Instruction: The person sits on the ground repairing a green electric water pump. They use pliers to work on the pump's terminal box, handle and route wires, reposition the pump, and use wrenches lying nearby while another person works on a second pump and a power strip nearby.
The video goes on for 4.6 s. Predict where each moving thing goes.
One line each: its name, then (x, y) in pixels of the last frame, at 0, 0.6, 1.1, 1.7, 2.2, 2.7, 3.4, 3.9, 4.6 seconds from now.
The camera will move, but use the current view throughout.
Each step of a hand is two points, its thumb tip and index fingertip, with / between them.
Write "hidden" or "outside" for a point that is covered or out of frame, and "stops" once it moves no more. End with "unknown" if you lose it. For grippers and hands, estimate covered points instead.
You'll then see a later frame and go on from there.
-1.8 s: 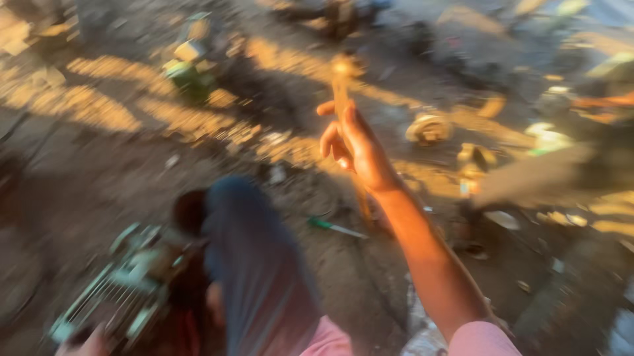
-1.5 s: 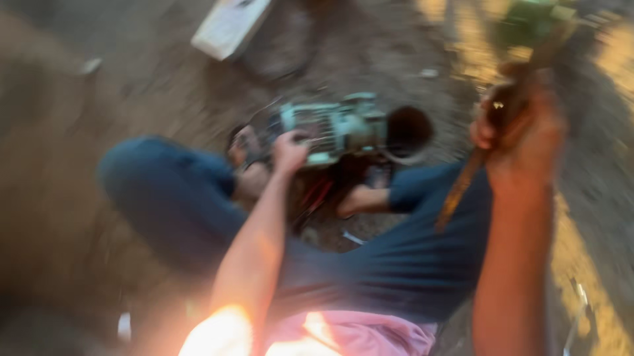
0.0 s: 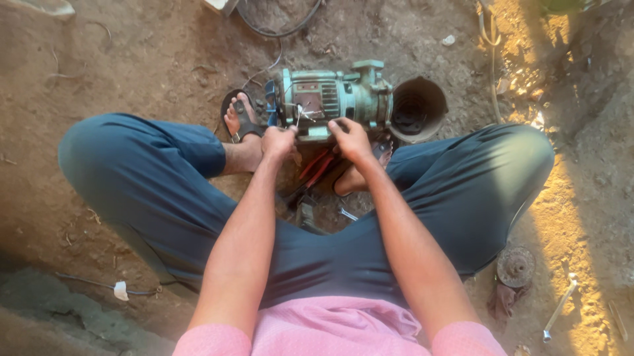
rusty hacksaw blade: (355, 151) (355, 131) (332, 101) (320, 122) (353, 134) (345, 151) (346, 136) (351, 127) (350, 140)
thin pump lead wires: (302, 116) (305, 112) (298, 104) (301, 110) (313, 103) (316, 106) stops
left hand: (296, 122)/(295, 135) (299, 106)/(298, 114) (290, 93)/(292, 93) (297, 93)/(297, 87) (316, 91)/(315, 90) (316, 92)/(316, 89) (324, 103)/(321, 99) (319, 105)/(320, 100) (317, 99)/(316, 95)
right hand: (327, 120)/(327, 121) (332, 104)/(334, 107) (309, 91)/(310, 83) (301, 113)/(304, 107) (339, 99)/(333, 104) (316, 112)/(319, 117) (320, 92)/(322, 100) (327, 99)/(335, 101) (327, 101)/(328, 105)

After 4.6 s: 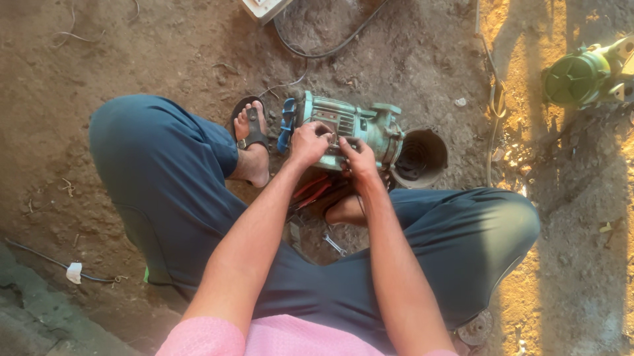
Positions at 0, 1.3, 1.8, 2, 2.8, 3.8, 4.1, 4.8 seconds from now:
rusty hacksaw blade: (355, 178) (381, 173) (352, 175) (359, 168) (370, 180) (353, 178) stops
right hand: (341, 137)/(341, 139) (377, 125)/(372, 132) (353, 131)/(341, 135) (362, 129)/(350, 133) (364, 133)/(361, 131) (346, 138)/(338, 135) (351, 134)/(349, 134) (356, 130)/(347, 129)

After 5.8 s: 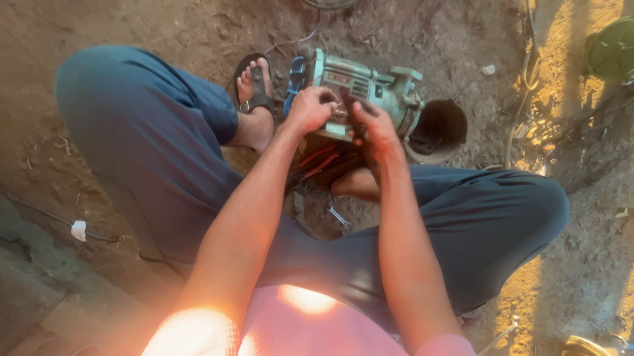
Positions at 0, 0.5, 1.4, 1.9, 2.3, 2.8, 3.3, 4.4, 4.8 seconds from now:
rusty hacksaw blade: (365, 145) (364, 143) (372, 147) (363, 144) (392, 146) (362, 144) (374, 150) (381, 141) (366, 132)
right hand: (356, 103)/(347, 98) (358, 99)/(352, 98) (366, 96)/(366, 96) (350, 101)/(343, 96) (388, 90)/(387, 92) (350, 102)/(345, 100) (368, 102)/(374, 93) (374, 97)/(384, 86) (343, 99)/(350, 85)

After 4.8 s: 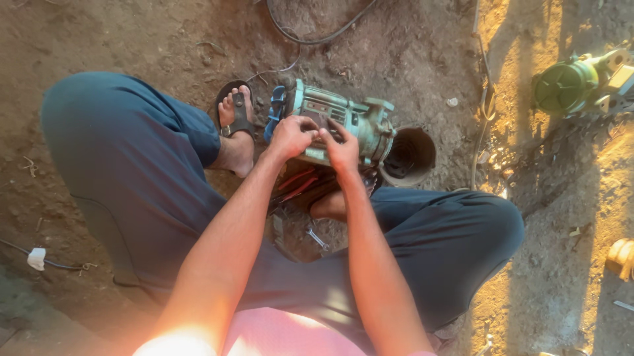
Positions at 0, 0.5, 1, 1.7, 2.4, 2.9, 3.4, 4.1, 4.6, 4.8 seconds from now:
rusty hacksaw blade: (342, 158) (369, 165) (347, 184) (347, 183) (349, 180) (341, 163) (371, 170) (340, 181) (353, 180) (336, 188)
right hand: (320, 127)/(327, 114) (375, 119)/(372, 120) (350, 132)/(342, 133) (344, 135)/(346, 130) (351, 134)/(350, 136) (320, 136)/(329, 124) (366, 123)/(369, 119) (325, 134)/(328, 127) (349, 131)/(351, 128) (329, 134)/(330, 128)

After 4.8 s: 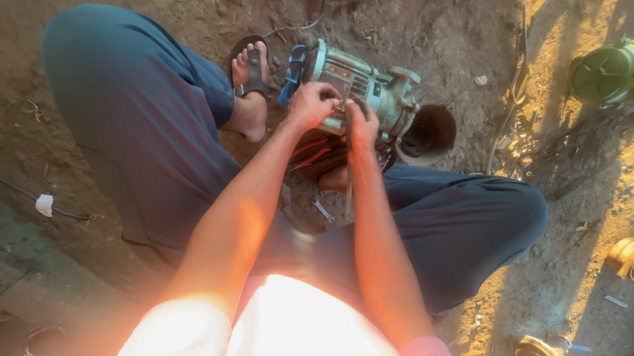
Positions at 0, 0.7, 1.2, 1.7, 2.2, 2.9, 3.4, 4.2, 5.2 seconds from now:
rusty hacksaw blade: (350, 158) (376, 146) (356, 159) (353, 165) (352, 163) (355, 134) (351, 131) (360, 142) (343, 114)
thin pump lead wires: (340, 105) (342, 104) (340, 109) (339, 111) (341, 110) (334, 107) (331, 105) (322, 100) (325, 98)
left hand: (340, 100)/(340, 95) (341, 101)/(342, 96) (338, 103)/(339, 102) (335, 107)/(337, 105) (334, 107)/(338, 103) (335, 104)/(335, 97) (337, 102)/(337, 96) (315, 71)/(317, 68) (334, 91)/(335, 89)
right hand: (349, 100)/(350, 94) (395, 93)/(391, 92) (359, 109)/(357, 109) (350, 115)/(348, 110) (349, 110)/(348, 103) (339, 104)/(348, 88) (337, 97)/(349, 87) (348, 97)/(353, 91) (331, 90)/(345, 72)

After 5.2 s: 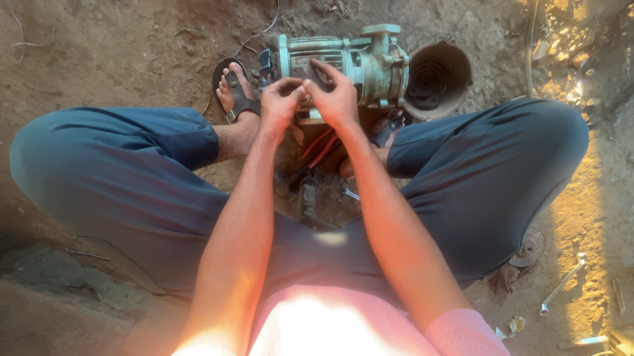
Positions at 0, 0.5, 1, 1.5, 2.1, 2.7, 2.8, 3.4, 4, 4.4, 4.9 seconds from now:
rusty hacksaw blade: (327, 99) (346, 95) (335, 97) (333, 95) (380, 86) (337, 103) (330, 102) (314, 103) (353, 90) (322, 97) (366, 96)
thin pump lead wires: (304, 91) (314, 94) (310, 90) (310, 88) (305, 95) (301, 93) (300, 94) (292, 99) (307, 97) (303, 96) (309, 96)
left hand: (310, 81)/(310, 77) (313, 81)/(315, 76) (313, 76)/(314, 72) (315, 78)/(314, 76) (294, 66)/(298, 61) (285, 71)/(289, 68) (287, 73)/(291, 71) (296, 87)/(301, 82) (305, 83)/(309, 81) (313, 83)/(315, 85) (313, 85)/(316, 81)
right hand: (305, 81)/(313, 56) (328, 66)/(333, 47) (304, 83)/(308, 52) (306, 82)/(311, 57) (368, 33)/(376, 20) (311, 84)/(308, 68) (303, 91)/(300, 70) (293, 96)/(288, 73) (321, 68)/(332, 46) (300, 85)/(303, 62) (329, 72)/(337, 48)

